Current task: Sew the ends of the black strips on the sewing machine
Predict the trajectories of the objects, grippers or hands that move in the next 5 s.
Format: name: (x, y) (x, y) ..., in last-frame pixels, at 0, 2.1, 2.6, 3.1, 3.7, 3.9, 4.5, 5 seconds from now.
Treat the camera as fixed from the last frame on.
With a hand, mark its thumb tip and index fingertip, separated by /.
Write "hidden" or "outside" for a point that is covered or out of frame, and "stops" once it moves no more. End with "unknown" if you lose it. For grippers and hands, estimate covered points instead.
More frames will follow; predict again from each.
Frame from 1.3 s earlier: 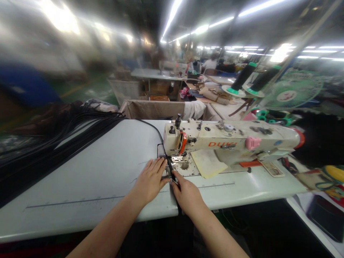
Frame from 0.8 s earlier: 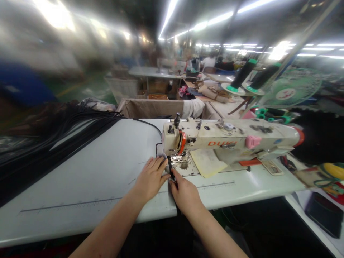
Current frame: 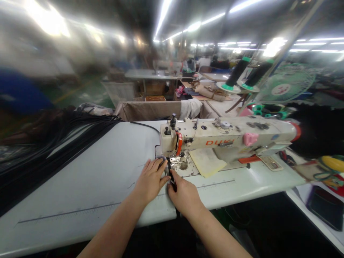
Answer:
black strip: (159, 133) (153, 135) (140, 162) (130, 197) (131, 217) (132, 219) (135, 221) (138, 220)
metal thread snips: (173, 183) hidden hidden hidden (166, 188) (154, 196) (151, 192) (147, 194)
left hand: (168, 175)/(167, 161) (156, 133)/(156, 135) (136, 154)/(138, 150) (126, 187)/(125, 175) (128, 205)/(131, 191) (131, 207)/(133, 192) (135, 214)/(128, 195) (138, 217)/(132, 198)

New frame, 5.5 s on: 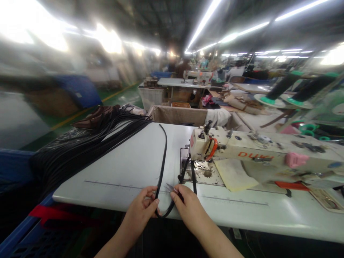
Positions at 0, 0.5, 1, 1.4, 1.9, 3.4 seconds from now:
black strip: (157, 211) (160, 215) (161, 215) (163, 215) (163, 215) (190, 135)
metal thread snips: (174, 190) (172, 191) (172, 190) (173, 189) (173, 190) (212, 197)
left hand: (161, 198)/(158, 189) (161, 203)/(163, 189) (165, 205)/(166, 190) (166, 206)/(168, 190) (165, 206)/(167, 190) (158, 165)/(165, 163)
right hand: (173, 191)/(173, 195) (173, 192)/(171, 198) (174, 192)/(172, 196) (175, 192)/(172, 194) (175, 192)/(172, 195) (205, 194)/(210, 201)

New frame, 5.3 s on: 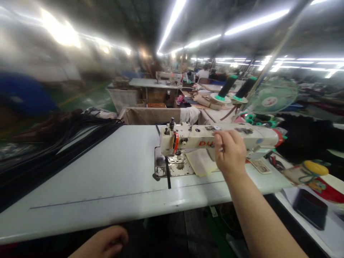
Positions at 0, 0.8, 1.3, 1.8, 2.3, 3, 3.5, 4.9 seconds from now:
black strip: (159, 133) (159, 133) (159, 133) (159, 133) (167, 164) (166, 160) (160, 130) hidden
black strip: hidden (187, 232) (190, 217) (174, 218) (189, 199) (194, 199) (193, 197) (171, 189)
metal thread snips: hidden hidden (246, 223) (219, 209) (193, 195) (198, 181) (197, 180) (175, 181)
left hand: (125, 248)/(125, 247) (183, 239)/(189, 226) (146, 210)/(142, 216) (167, 215)/(164, 220) (161, 173)/(167, 168) (160, 175)/(169, 169) (161, 171)/(168, 164) unknown
right hand: (217, 136)/(212, 135) (195, 250)/(190, 247) (243, 228)/(240, 229) (183, 225)/(177, 222) (187, 194)/(183, 189) (189, 175)/(188, 173) (188, 176)/(188, 173) (172, 180)/(169, 173)

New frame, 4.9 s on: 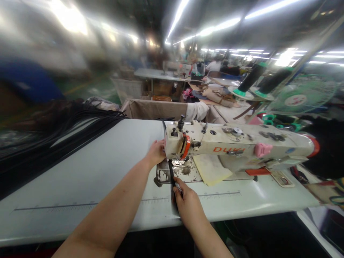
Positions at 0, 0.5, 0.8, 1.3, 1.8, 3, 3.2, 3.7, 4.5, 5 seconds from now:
black strip: hidden hidden (159, 129) (137, 137) (123, 146) hidden hidden hidden hidden hidden
black strip: (174, 197) (174, 195) (175, 188) (171, 175) (171, 175) (171, 171) (171, 171) (171, 171) (172, 183) (176, 200)
metal thread snips: (179, 188) (178, 186) (183, 188) (162, 185) (146, 180) hidden hidden hidden hidden (191, 190)
right hand: (176, 187)/(173, 177) (176, 186)/(173, 176) (179, 185)/(178, 177) (162, 177)/(160, 188) (145, 171)/(142, 183) (177, 190)/(174, 175) (177, 190)/(173, 175) (178, 191)/(172, 175) (178, 194)/(172, 177) (190, 186)/(187, 180)

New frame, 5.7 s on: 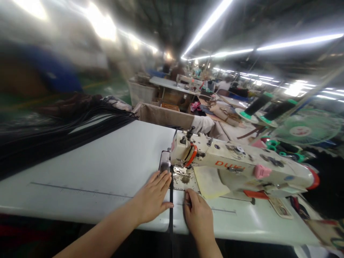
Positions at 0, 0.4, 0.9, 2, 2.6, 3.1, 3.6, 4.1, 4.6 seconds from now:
black strip: (171, 190) (171, 165) (173, 137) (174, 134) (174, 133) (165, 136) (165, 139) (163, 147) (159, 163)
left hand: (173, 204)/(173, 179) (174, 202)/(173, 178) (169, 192)/(172, 182) (168, 180)/(172, 172) (169, 161)/(174, 160) (169, 161)/(172, 161) (165, 165)/(167, 166) (166, 179)/(167, 177) (167, 191)/(172, 179)

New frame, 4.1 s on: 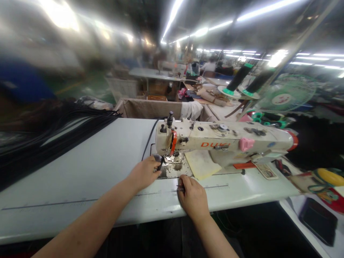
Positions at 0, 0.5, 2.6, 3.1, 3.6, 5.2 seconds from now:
black strip: (149, 140) (147, 157) hidden hidden (161, 193) (167, 182)
black strip: hidden hidden outside (262, 257) (255, 248) (194, 194)
metal thread snips: (181, 186) (181, 188) outside outside outside (202, 199)
left hand: (159, 170)/(160, 168) (162, 181)/(165, 169) unknown
right hand: (185, 186)/(180, 180) (184, 186)/(180, 181) outside (292, 252)/(280, 253) (286, 244)/(274, 245) (194, 197)/(193, 190)

